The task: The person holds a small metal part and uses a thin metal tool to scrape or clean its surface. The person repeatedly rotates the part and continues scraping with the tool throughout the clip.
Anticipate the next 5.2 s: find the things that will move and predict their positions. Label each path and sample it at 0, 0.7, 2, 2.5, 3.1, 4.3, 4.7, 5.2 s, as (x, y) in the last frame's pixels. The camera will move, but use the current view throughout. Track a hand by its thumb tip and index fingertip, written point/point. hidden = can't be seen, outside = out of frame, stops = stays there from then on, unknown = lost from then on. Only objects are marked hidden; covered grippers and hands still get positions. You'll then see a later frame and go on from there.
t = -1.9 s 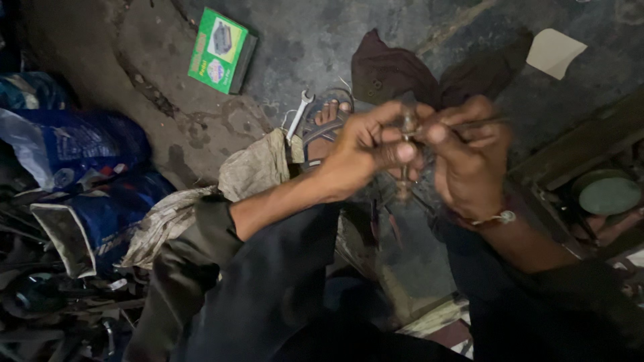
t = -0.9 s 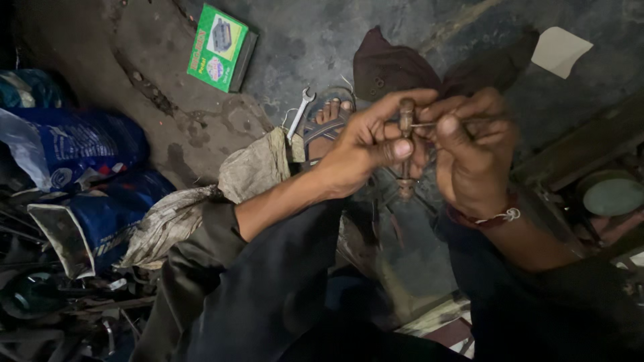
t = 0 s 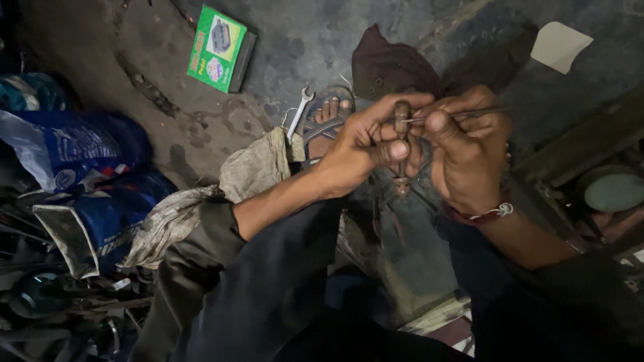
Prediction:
right hand: (435, 113)/(444, 117) (445, 103)/(453, 101) (447, 102)/(453, 104) (449, 107)/(458, 110) (447, 100)/(453, 105) (436, 111)/(447, 113) (440, 105)/(452, 107) (450, 110)/(458, 108)

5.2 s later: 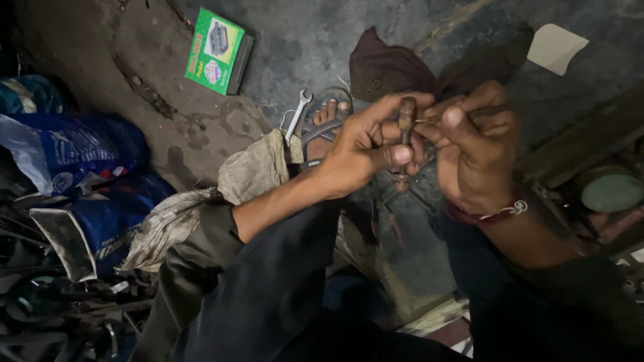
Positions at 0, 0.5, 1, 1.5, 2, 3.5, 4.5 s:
right hand: (453, 111)/(461, 108) (440, 111)/(451, 115) (441, 101)/(448, 104) (454, 101)/(458, 101) (441, 111)/(452, 114) (449, 104)/(453, 107) (454, 108)/(457, 113)

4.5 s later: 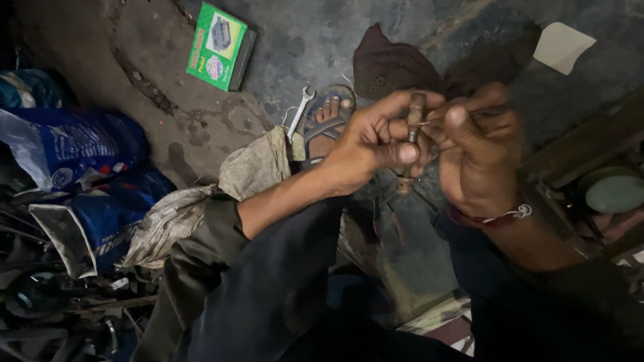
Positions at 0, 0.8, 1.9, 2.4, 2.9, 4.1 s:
rusty metal axle spindle: (412, 144) (412, 150) (413, 148) (416, 146) (417, 143) (368, 120)
thin metal scraping tool: (467, 115) (472, 116) (468, 113) (472, 117) (472, 108) (494, 76)
left hand: (419, 153)/(436, 102) (417, 161)/(437, 105) (421, 159)/(437, 103) (423, 160)/(437, 107) (427, 156)/(439, 101) (374, 114)/(367, 77)
right hand: (458, 109)/(461, 114) (465, 113)/(469, 124) (457, 112)/(461, 118) (465, 113)/(469, 121) (466, 102)/(464, 112) (503, 71)/(488, 73)

